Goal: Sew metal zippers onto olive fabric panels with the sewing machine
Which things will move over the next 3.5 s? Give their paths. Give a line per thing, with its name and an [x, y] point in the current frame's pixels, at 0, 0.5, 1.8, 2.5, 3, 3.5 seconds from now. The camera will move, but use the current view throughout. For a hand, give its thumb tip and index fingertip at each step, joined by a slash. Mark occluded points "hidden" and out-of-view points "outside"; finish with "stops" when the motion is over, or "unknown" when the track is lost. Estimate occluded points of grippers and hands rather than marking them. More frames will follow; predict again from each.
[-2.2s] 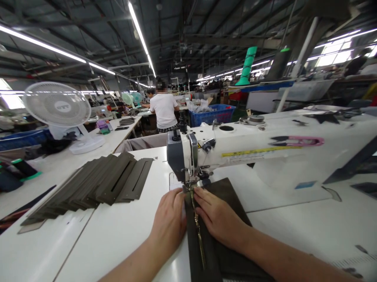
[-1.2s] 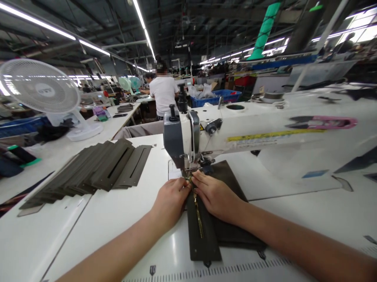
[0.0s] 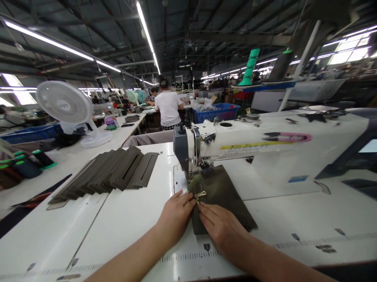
olive fabric panel with zipper and slotted facing: [217, 196] [216, 189] [216, 183] [214, 182] [215, 174] [212, 177]
left hand: [190, 208]/[198, 202] [193, 200]/[198, 197] [185, 195]/[194, 189] [189, 194]/[197, 192] [187, 192]/[193, 186] [188, 190]/[190, 193]
right hand: [205, 218]/[195, 212] [207, 212]/[194, 208] [199, 175]/[200, 178] [204, 199]/[194, 193] [198, 185]/[192, 185] [201, 193]/[194, 188]

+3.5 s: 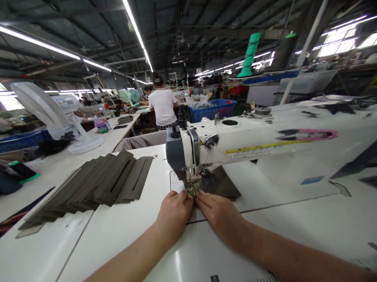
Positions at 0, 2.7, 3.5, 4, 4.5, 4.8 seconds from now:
olive fabric panel with zipper and slotted facing: [215, 185] [214, 197] [234, 208] [228, 219] [227, 216] [224, 216]
left hand: [187, 203]/[190, 205] [181, 197]/[175, 206] [220, 227]/[226, 220] [190, 199]/[193, 200] [191, 197]/[193, 198] [190, 195]/[191, 198]
right hand: [203, 205]/[194, 200] [217, 206]/[216, 207] unknown

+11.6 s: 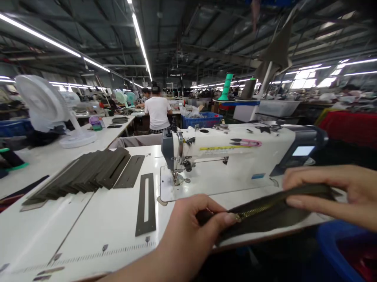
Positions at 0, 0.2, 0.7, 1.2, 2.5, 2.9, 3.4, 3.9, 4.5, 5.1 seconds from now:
olive fabric panel with gold zipper: [274, 213] [229, 224] [211, 220] [206, 208] [201, 214] [204, 221] [202, 217] [207, 207] [203, 206] [201, 196]
olive slotted facing strip: [146, 203] [146, 203] [146, 203] [146, 203] [147, 229] [181, 228] [180, 228] [171, 224] [181, 220] [184, 210]
left hand: [231, 221]/[225, 227] [208, 258]/[206, 241] [194, 245]/[188, 196] [193, 247]/[183, 195] [145, 210]/[156, 203] [171, 205]/[180, 197] [174, 203]/[178, 202] [175, 203]/[177, 200] [172, 199]/[181, 196] [178, 191]/[182, 189]

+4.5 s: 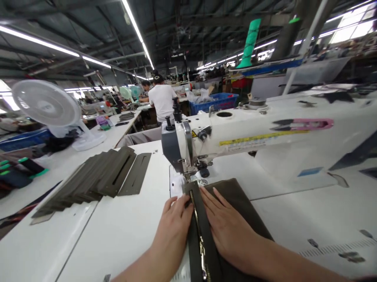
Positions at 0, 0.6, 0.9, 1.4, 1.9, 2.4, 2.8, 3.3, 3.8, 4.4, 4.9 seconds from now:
olive fabric panel with gold zipper: [230, 223] [223, 206] [225, 208] [225, 208] [222, 207] [222, 199] [222, 202] [221, 192] [217, 182] [219, 177] [214, 182]
olive slotted facing strip: [199, 230] [197, 212] [198, 215] [198, 215] [197, 212] [195, 209] [196, 206] [195, 196] [192, 185] [190, 183] [191, 192]
left hand: [185, 214]/[197, 207] [192, 199]/[197, 195] [191, 200]/[196, 196] [191, 199]/[195, 197] [188, 197]/[194, 194] [184, 206]/[195, 198] [189, 215]/[197, 208] [189, 204]/[197, 201] [184, 191]/[191, 188] [183, 193]/[189, 194] [191, 211]/[189, 212]
right hand: [206, 221]/[190, 201] [206, 207]/[191, 191] [207, 207]/[192, 191] [206, 207]/[190, 190] [202, 203]/[190, 187] [203, 244]/[200, 231] [205, 248]/[196, 241] [202, 229]/[196, 227] [195, 207]/[192, 207] [194, 193]/[192, 188] [196, 179]/[198, 185]

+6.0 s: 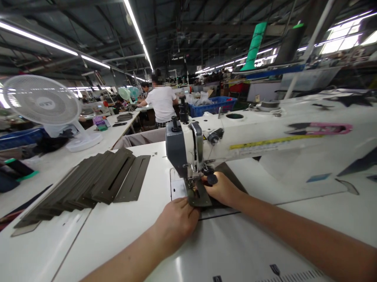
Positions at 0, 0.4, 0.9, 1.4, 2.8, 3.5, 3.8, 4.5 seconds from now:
olive fabric panel with gold zipper: [223, 188] [222, 185] [224, 185] [225, 188] [219, 179] [221, 178] [222, 178] [217, 180]
left hand: [198, 212]/[198, 216] [199, 213]/[195, 218] [199, 214]/[196, 217] [198, 218]/[197, 220] [190, 200]/[194, 197] [189, 196]/[192, 197] [188, 194]/[192, 196] [188, 201]/[192, 198]
right hand: [200, 186]/[200, 192] [203, 182]/[202, 186] [203, 181]/[202, 184] [205, 188]/[203, 188] [206, 199]/[199, 199] [201, 189]/[194, 193] [200, 188]/[195, 193] [220, 197]/[224, 191]

